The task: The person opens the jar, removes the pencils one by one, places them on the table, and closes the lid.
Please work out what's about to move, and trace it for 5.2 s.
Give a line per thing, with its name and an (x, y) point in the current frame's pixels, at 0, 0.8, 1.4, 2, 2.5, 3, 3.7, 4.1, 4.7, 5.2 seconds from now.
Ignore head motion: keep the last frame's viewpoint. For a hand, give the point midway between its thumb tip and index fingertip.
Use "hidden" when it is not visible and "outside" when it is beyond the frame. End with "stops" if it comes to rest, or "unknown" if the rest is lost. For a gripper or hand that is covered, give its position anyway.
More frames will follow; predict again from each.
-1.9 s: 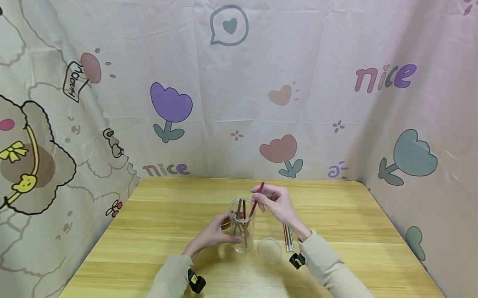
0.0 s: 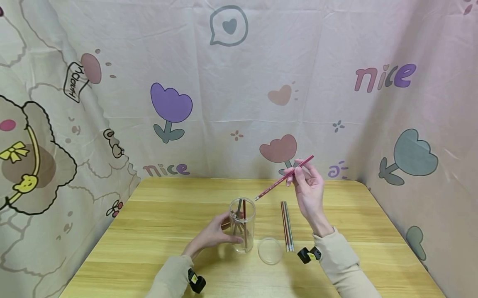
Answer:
red pencil: (284, 178) (292, 187) (298, 200) (300, 210) (299, 216) (298, 220) (295, 222) stops
right hand: (290, 165) (292, 176) (294, 188) (293, 196) (293, 204) (292, 208) (288, 212) (286, 214) stops

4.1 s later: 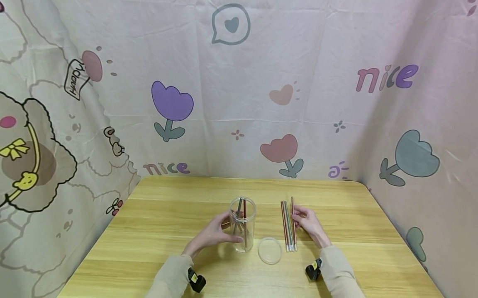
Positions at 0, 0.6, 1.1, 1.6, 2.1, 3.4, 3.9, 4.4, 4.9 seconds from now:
right hand: (286, 214) (285, 214) (285, 214) (284, 214) (285, 215) (279, 205) (269, 197) (255, 194) (240, 198)

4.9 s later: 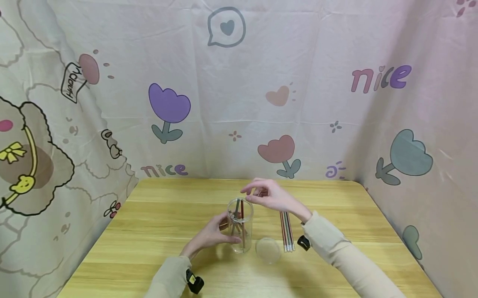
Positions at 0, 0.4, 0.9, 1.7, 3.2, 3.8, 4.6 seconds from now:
red pencil: (243, 223) (243, 223) (243, 223) (242, 223) (243, 222) (247, 216) (250, 206)

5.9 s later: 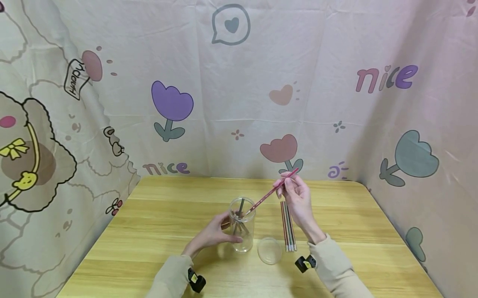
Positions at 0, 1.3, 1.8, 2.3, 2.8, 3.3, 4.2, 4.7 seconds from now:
red pencil: (272, 192) (299, 192) (299, 199) (300, 205) (298, 209) (298, 213) (298, 219) (296, 221)
right hand: (277, 178) (301, 178) (294, 186) (292, 191) (291, 198) (289, 202) (289, 209) (288, 211)

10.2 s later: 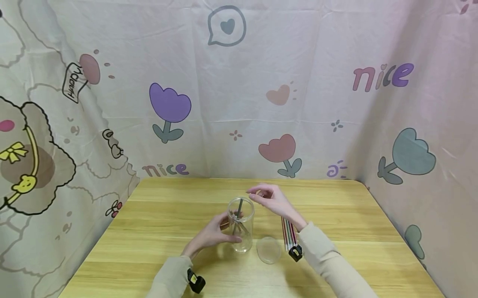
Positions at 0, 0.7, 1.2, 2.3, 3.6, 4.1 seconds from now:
green pencil: (238, 218) (237, 218) (237, 218) (238, 218) (241, 215) (246, 209)
right hand: (242, 196) (237, 200) (237, 201) (236, 202) (239, 195) (246, 186)

